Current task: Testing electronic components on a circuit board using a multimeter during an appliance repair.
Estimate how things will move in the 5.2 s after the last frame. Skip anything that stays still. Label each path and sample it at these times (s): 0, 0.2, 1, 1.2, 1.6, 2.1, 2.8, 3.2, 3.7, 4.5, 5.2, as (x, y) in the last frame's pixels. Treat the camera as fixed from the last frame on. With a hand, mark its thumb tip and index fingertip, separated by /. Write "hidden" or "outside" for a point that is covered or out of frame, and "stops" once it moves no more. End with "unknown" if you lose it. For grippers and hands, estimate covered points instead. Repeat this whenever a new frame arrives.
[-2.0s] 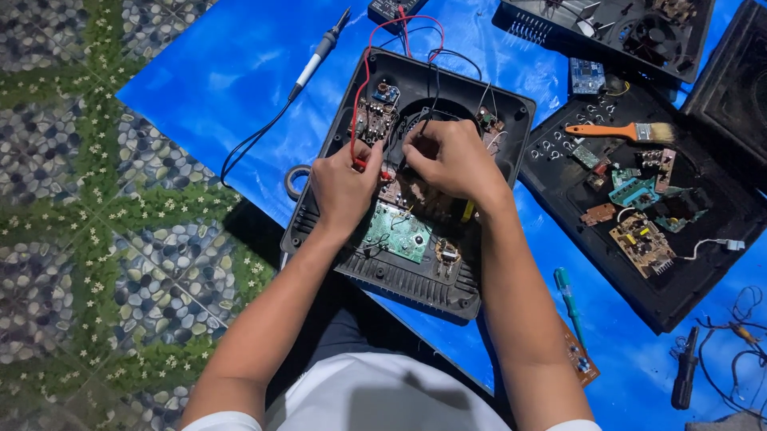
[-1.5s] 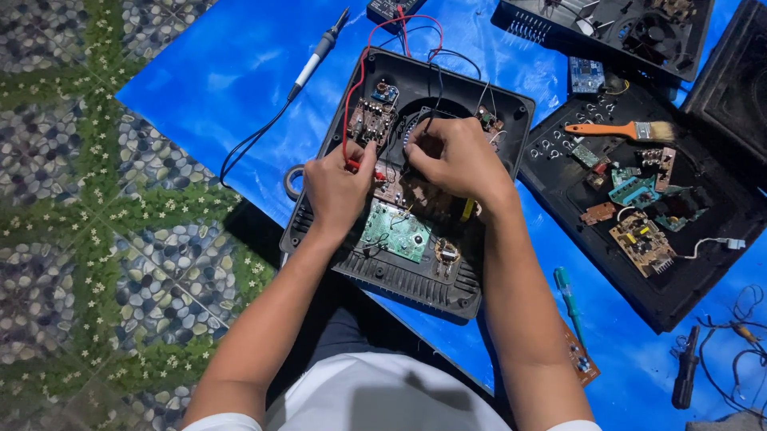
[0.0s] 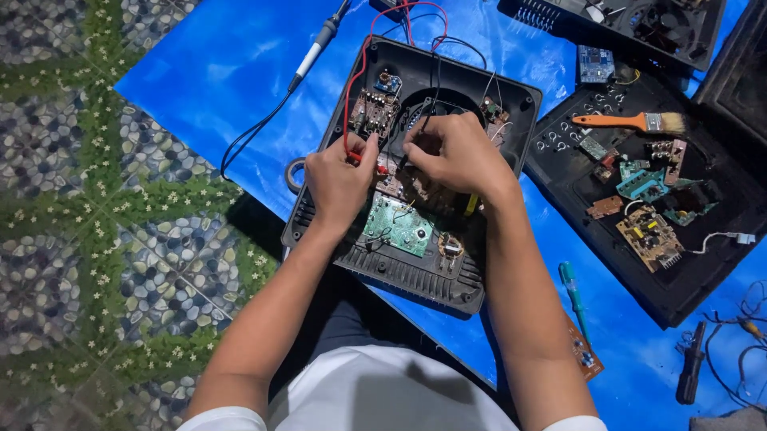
red multimeter probe: (366, 163) (367, 164) (373, 167) (373, 168) (366, 169) (366, 171) (363, 179) (369, 185) (368, 187) (367, 186) (358, 179)
left hand: (372, 135)/(367, 166) (375, 137)/(368, 167) (380, 141)/(373, 169) (380, 142)/(372, 170) (374, 142)/(366, 170) (370, 142)/(364, 174) (373, 153)/(366, 183) (382, 159)/(373, 184) (386, 160)/(375, 185) (384, 159)/(378, 181) (365, 152)/(360, 180)

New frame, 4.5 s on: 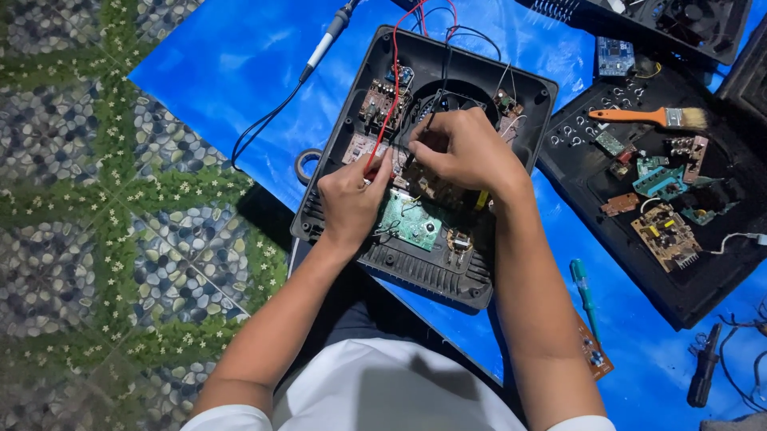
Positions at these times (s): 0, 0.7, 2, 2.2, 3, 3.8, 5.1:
red multimeter probe: (374, 177) (365, 170) (377, 171) (381, 167) (390, 168) stops
black multimeter probe: (418, 139) (412, 137) (432, 131) (436, 131) (436, 128) (431, 131) (435, 136)
left hand: (392, 149)/(385, 173) (372, 143)/(367, 171) (386, 143)/(379, 174) (391, 141)/(385, 169) (403, 152)/(392, 172) (401, 154)/(392, 176) (402, 151)/(398, 174)
right hand: (415, 148)/(415, 144) (413, 148)/(407, 143) (432, 139)/(427, 133) (438, 140)/(433, 135) (434, 137)/(431, 133) (429, 138)/(426, 132) (435, 142)/(430, 139)

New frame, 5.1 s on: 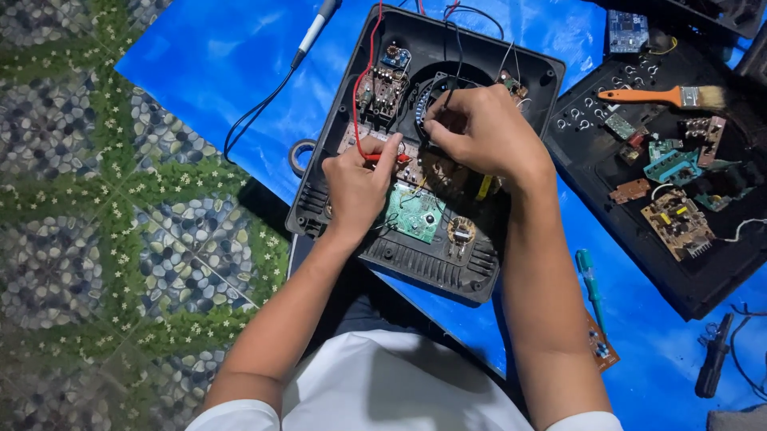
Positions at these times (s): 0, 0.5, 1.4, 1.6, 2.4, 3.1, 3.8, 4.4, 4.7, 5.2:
red multimeter probe: (386, 158) (388, 158) (383, 164) (378, 166) (370, 168) (371, 167) (371, 166) (373, 165) (382, 162) (384, 162)
black multimeter probe: (435, 119) (432, 121) (430, 125) (427, 128) (414, 135) (415, 137) (414, 135) (423, 129) (431, 124) (429, 126)
left hand: (400, 135)/(396, 160) (402, 137)/(399, 157) (393, 142)/(391, 167) (389, 142)/(388, 168) (377, 143)/(379, 170) (378, 141)/(378, 171) (376, 140)/(378, 170) (380, 140)/(380, 166) (388, 141)/(388, 156) (392, 141)/(390, 156)
right hand: (435, 125)/(430, 122) (431, 128)/(428, 127) (426, 136)/(425, 132) (423, 138)/(420, 133) (409, 143)/(407, 138) (412, 146)/(409, 142) (413, 145)/(408, 139) (424, 139)/(419, 133) (434, 133)/(430, 126) (429, 135)/(428, 129)

